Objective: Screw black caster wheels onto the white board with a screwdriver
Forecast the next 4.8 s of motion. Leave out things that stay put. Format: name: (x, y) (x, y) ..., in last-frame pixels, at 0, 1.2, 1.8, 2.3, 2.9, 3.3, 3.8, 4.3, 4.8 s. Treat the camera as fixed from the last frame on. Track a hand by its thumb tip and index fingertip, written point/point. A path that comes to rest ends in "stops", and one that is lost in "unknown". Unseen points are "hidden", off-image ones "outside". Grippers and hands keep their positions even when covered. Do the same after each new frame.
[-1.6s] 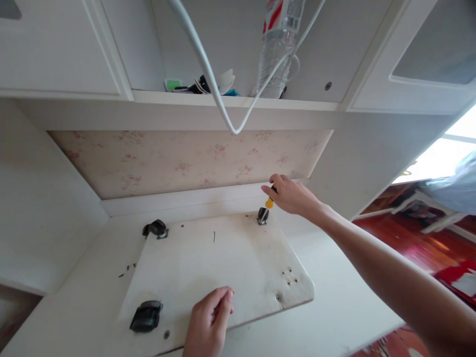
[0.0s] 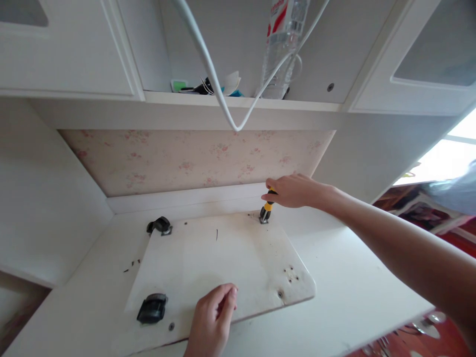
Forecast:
right hand: (265, 196)/(271, 191) (269, 198)/(271, 191) (267, 196)/(281, 192) (268, 199)/(279, 194) (270, 198)/(281, 194) (267, 199)/(279, 195) (267, 199)/(274, 192) stops

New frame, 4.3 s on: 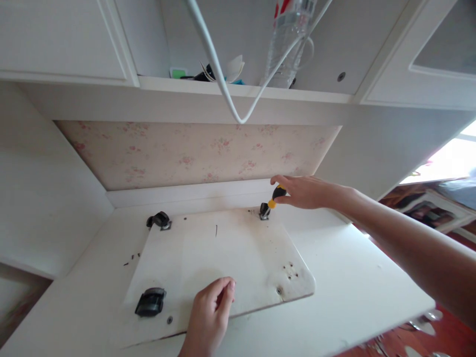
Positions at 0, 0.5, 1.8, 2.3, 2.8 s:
yellow and black screwdriver: (273, 202) (272, 203) (277, 211) (273, 211) (279, 236)
left hand: (234, 283)/(237, 296) (234, 284)/(237, 299) (233, 307)/(240, 322) (111, 282)/(117, 282) (125, 265)/(129, 267)
right hand: (273, 198)/(275, 188) (271, 196)/(274, 189) (272, 202)/(288, 201) (274, 198)/(285, 203) (294, 222)/(296, 230)

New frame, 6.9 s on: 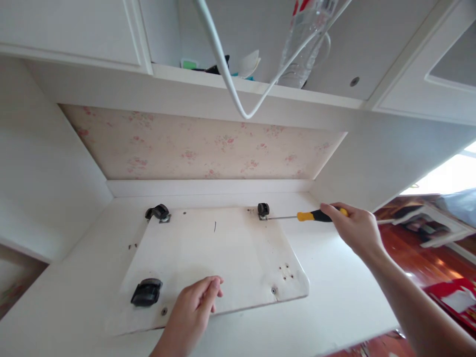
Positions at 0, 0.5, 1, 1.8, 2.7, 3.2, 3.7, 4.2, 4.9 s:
yellow and black screwdriver: (306, 216) (290, 207) (280, 201) (277, 198) (274, 198) stops
right hand: (322, 204)/(323, 213) (299, 194)/(300, 202) (282, 187)/(285, 186) (275, 189)/(277, 181) (273, 188)/(277, 183) (272, 185)/(282, 184) (274, 186)/(281, 184) (272, 188)/(280, 185) (273, 195)/(277, 187)

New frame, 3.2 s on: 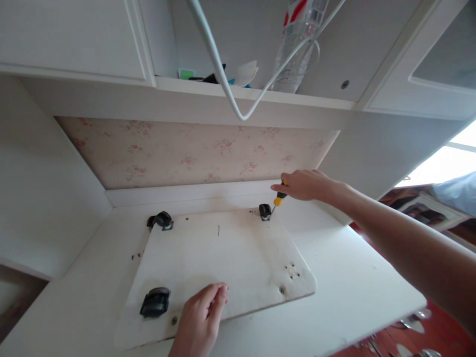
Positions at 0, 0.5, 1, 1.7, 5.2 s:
yellow and black screwdriver: (279, 200) (278, 201) (277, 201) (278, 202) (296, 284)
left hand: (225, 290)/(231, 293) (226, 291)/(231, 293) (226, 291)/(232, 294) (227, 292)/(232, 296) (136, 266)/(134, 272)
right hand: (273, 186)/(283, 185) (276, 187)/(282, 185) (274, 189)/(281, 185) (275, 196)/(279, 188) (326, 271)/(333, 302)

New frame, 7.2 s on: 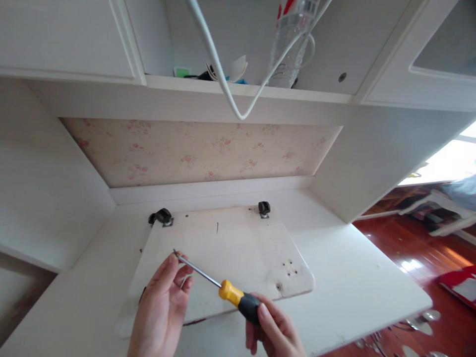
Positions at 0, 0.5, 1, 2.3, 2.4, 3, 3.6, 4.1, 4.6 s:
yellow and black screwdriver: (228, 291) hidden hidden (276, 191) (270, 193) (264, 198) (263, 199) (261, 194) (263, 195)
small dark screw: (176, 253) (173, 249) hidden (253, 202) (253, 208) (257, 213) stops
left hand: (178, 254)/(178, 255) (177, 253)/(176, 252) (193, 256)/(199, 252) (213, 278)/(221, 287) stops

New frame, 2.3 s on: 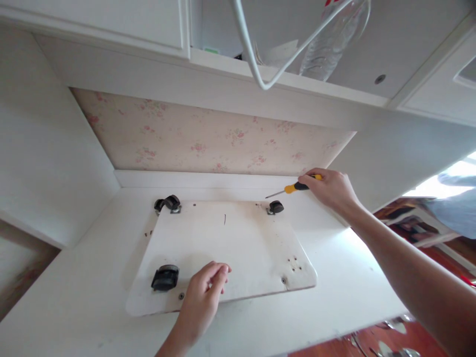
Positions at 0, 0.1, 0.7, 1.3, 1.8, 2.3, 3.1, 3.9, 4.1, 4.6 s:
yellow and black screwdriver: (292, 188) (286, 190) (278, 195) (277, 195) (275, 190) (277, 191) stops
small dark screw: (267, 197) (266, 203) (269, 208) stops
right hand: (302, 178)/(302, 181) (294, 178)/(294, 181) (279, 183)/(283, 185) (279, 183)/(282, 186) (274, 180)/(274, 175) (274, 178)/(277, 173) (277, 181)/(279, 176) stops

